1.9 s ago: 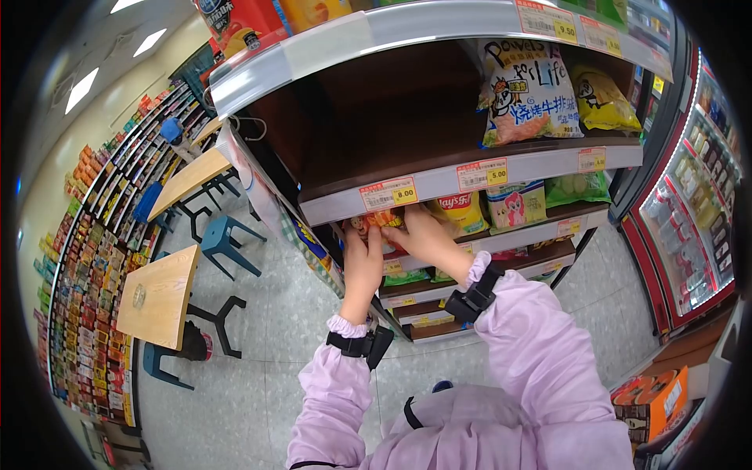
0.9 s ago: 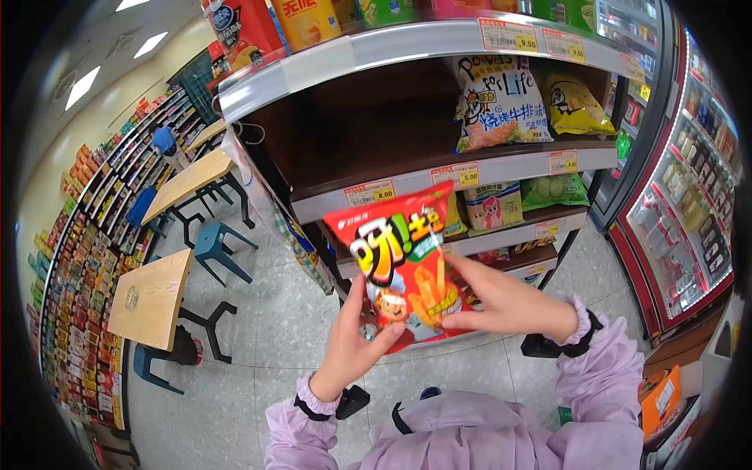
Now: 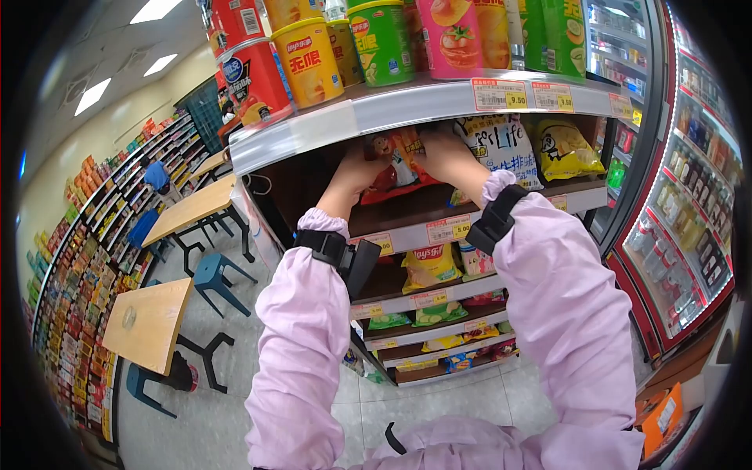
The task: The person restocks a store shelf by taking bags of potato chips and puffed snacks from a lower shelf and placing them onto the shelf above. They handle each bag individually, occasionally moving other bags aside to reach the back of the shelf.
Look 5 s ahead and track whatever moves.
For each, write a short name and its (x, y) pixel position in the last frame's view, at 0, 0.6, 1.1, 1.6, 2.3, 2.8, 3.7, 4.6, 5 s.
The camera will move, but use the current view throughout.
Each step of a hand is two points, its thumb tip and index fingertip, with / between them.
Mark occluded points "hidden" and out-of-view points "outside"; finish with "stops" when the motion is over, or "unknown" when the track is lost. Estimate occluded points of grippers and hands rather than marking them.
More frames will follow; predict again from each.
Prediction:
red potato snack bag: (399, 161) (399, 153) (406, 147) (404, 149) stops
red potato snack bag: hidden hidden hidden hidden hidden hidden hidden (373, 305) (391, 330)
left hand: (390, 156)/(377, 136) (399, 153)/(393, 141) (402, 158)/(401, 142) (398, 155)/(397, 147) (368, 279)/(376, 267) (355, 274)/(349, 254) (359, 280)/(349, 257) (359, 331)/(354, 318) (385, 373)/(366, 335)
right hand: (412, 156)/(421, 141) (410, 150)/(400, 136) (409, 171)/(405, 164) (405, 176)/(404, 167) (398, 299)/(390, 286) (375, 269)/(371, 251) (360, 256)/(360, 245) (398, 312)/(401, 300) (438, 370)/(430, 348)

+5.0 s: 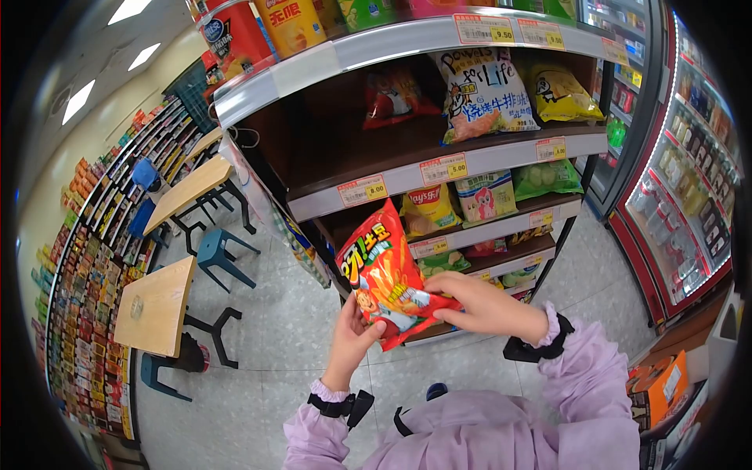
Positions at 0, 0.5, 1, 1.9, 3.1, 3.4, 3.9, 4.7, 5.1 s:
red potato snack bag: (389, 277) (386, 211) (389, 113) (390, 111) stops
yellow Lay's chip bag: (428, 209) (428, 209) (428, 209) (428, 209) (428, 209) (425, 209) (411, 214) (380, 243) (327, 158)
left hand: (385, 323)/(364, 285) (384, 275)/(339, 216) (376, 131)/(349, 106) (375, 127)/(356, 100) (416, 240)/(405, 219) (423, 231)/(403, 204) (411, 231)/(394, 214) (377, 311)/(361, 271) (318, 197)/(299, 173)
right hand: (439, 316)/(429, 293) (460, 270)/(448, 224) (441, 131)/(436, 102) (434, 144)/(431, 122) (452, 227)/(456, 199) (441, 226)/(448, 197) (429, 223)/(438, 196) (426, 308)/(429, 249) (364, 183)/(374, 144)

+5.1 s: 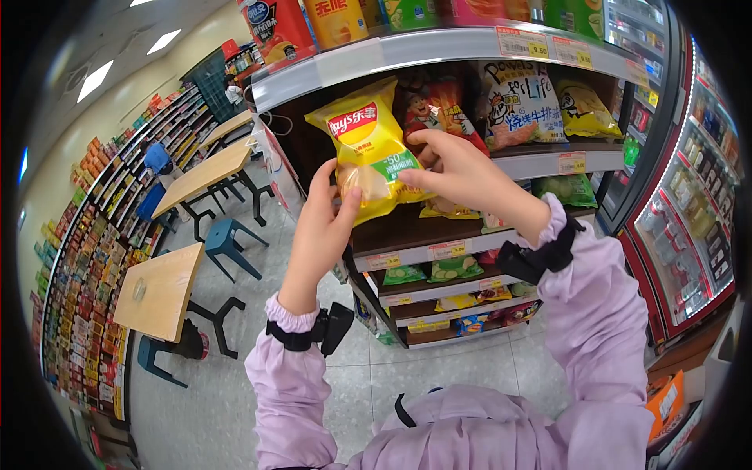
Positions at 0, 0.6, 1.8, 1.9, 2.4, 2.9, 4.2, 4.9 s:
yellow Lay's chip bag: (370, 150) (364, 121) (355, 104) (356, 102) (364, 102) stops
yellow Lay's chip bag: (450, 208) (450, 208) (450, 208) (450, 208) (450, 208) (450, 208) (446, 210) (453, 260)
left hand: (356, 189)/(336, 164) (346, 131)/(339, 130) (338, 141)/(347, 116) (339, 142)/(350, 116) (350, 107)/(352, 97) (423, 207)/(427, 202) (436, 228)/(420, 210) (446, 321)/(415, 267)
right hand: (405, 178)/(414, 142) (369, 141)/(387, 119) (362, 122)/(354, 104) (363, 121)/(354, 103) (376, 120)/(364, 99) (467, 221)/(452, 213) (453, 215)/(460, 202) (482, 314)/(476, 275)

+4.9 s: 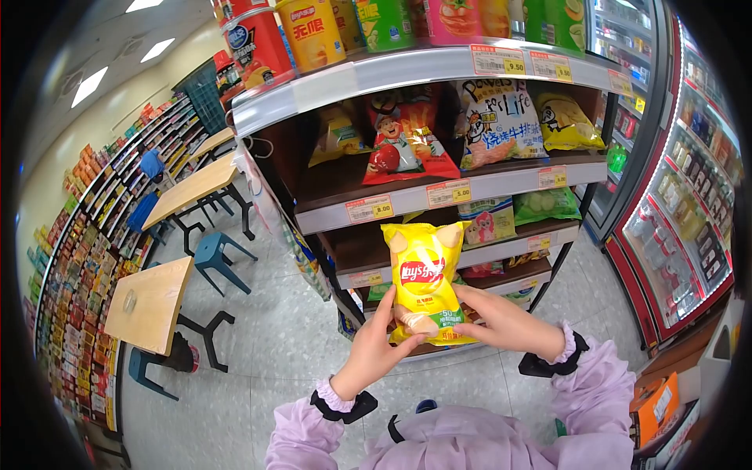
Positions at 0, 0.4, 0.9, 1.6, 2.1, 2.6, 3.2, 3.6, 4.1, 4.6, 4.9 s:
yellow Lay's chip bag: (425, 282) (364, 205) (330, 149) (324, 140) (325, 134) (330, 145) stops
yellow Lay's chip bag: hidden hidden hidden hidden hidden hidden hidden hidden hidden (407, 242) (420, 274)
left hand: (423, 339)/(391, 287) (361, 274)/(321, 220) (317, 170)/(294, 142) (322, 169)/(305, 146) (336, 161)/(308, 144) (342, 176)/(336, 156) (415, 246)/(412, 233) unknown
right hand: (458, 333)/(452, 294) (408, 260)/(398, 211) (342, 158)/(345, 136) (344, 176)/(340, 163) (343, 170)/(337, 157) (383, 181)/(371, 164) (442, 236)/(434, 224) (419, 209)/(420, 206) (416, 214)/(415, 210) (422, 247)/(428, 225) (438, 296)/(444, 261)

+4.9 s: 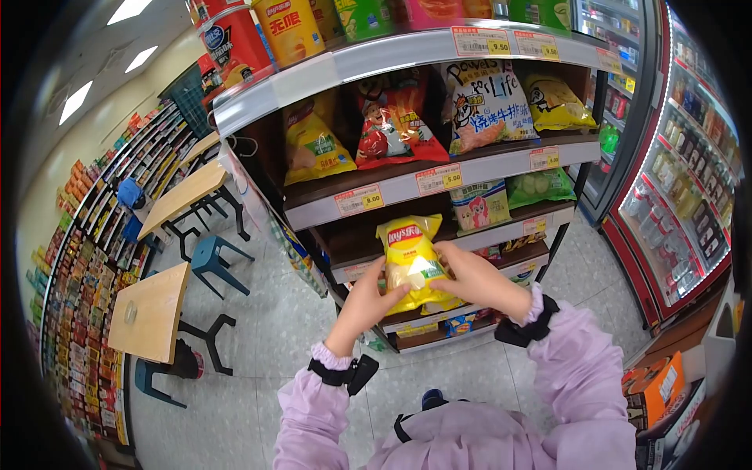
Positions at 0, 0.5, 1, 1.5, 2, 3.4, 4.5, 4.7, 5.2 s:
yellow Lay's chip bag: (415, 263) (359, 191) (318, 139) (304, 138) (308, 139) (307, 155) stops
left hand: (407, 287)/(384, 258) (356, 251)/(316, 199) (311, 181)/(285, 143) (311, 187)/(298, 143) (315, 192)/(305, 149) (414, 284)/(411, 282) (381, 283)/(378, 275) (382, 285)/(379, 277) (386, 294)/(370, 280)
right hand: (435, 285)/(438, 249) (404, 239)/(402, 183) (341, 163)/(339, 125) (334, 157)/(330, 131) (353, 165)/(343, 144) (434, 284)/(431, 278) (390, 288)/(389, 275) (391, 288)/(389, 275) (396, 300)/(401, 278)

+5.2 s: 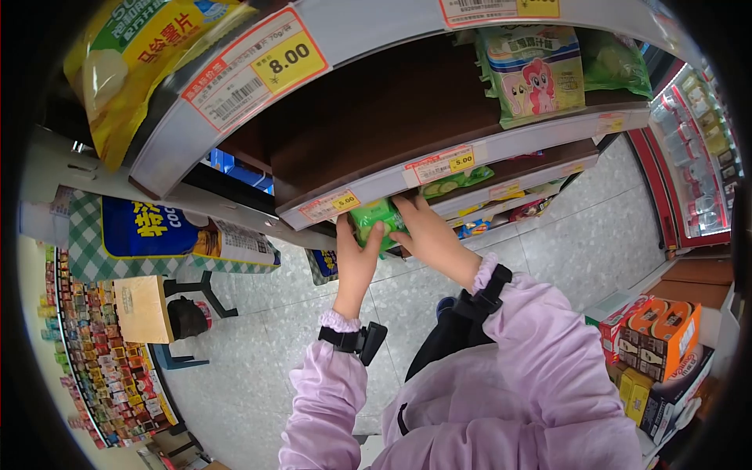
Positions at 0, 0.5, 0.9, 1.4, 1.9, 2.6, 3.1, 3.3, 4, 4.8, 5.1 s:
green Lay's chip bag: (376, 220) (412, 265) (433, 296) (370, 162) (354, 111) hidden hidden hidden (318, 82) stops
left hand: (379, 226)/(351, 205) (423, 315)/(382, 276) (439, 359)/(389, 303) (374, 209)/(307, 152) (326, 108)/(303, 90) (316, 161)/(299, 142) (315, 121)/(302, 106) (353, 154)/(346, 126) (399, 258)/(403, 249) (361, 170)/(349, 151) (368, 171)/(355, 154)
right hand: (397, 235)/(400, 199) (452, 315)/(446, 275) (486, 359)/(482, 311) (428, 200)/(418, 122) (366, 101)/(355, 74) (330, 109)/(320, 89) (371, 106)/(360, 89) (377, 121)/(363, 104) (424, 243)/(418, 235) (373, 174)/(367, 158) (383, 175)/(377, 165)

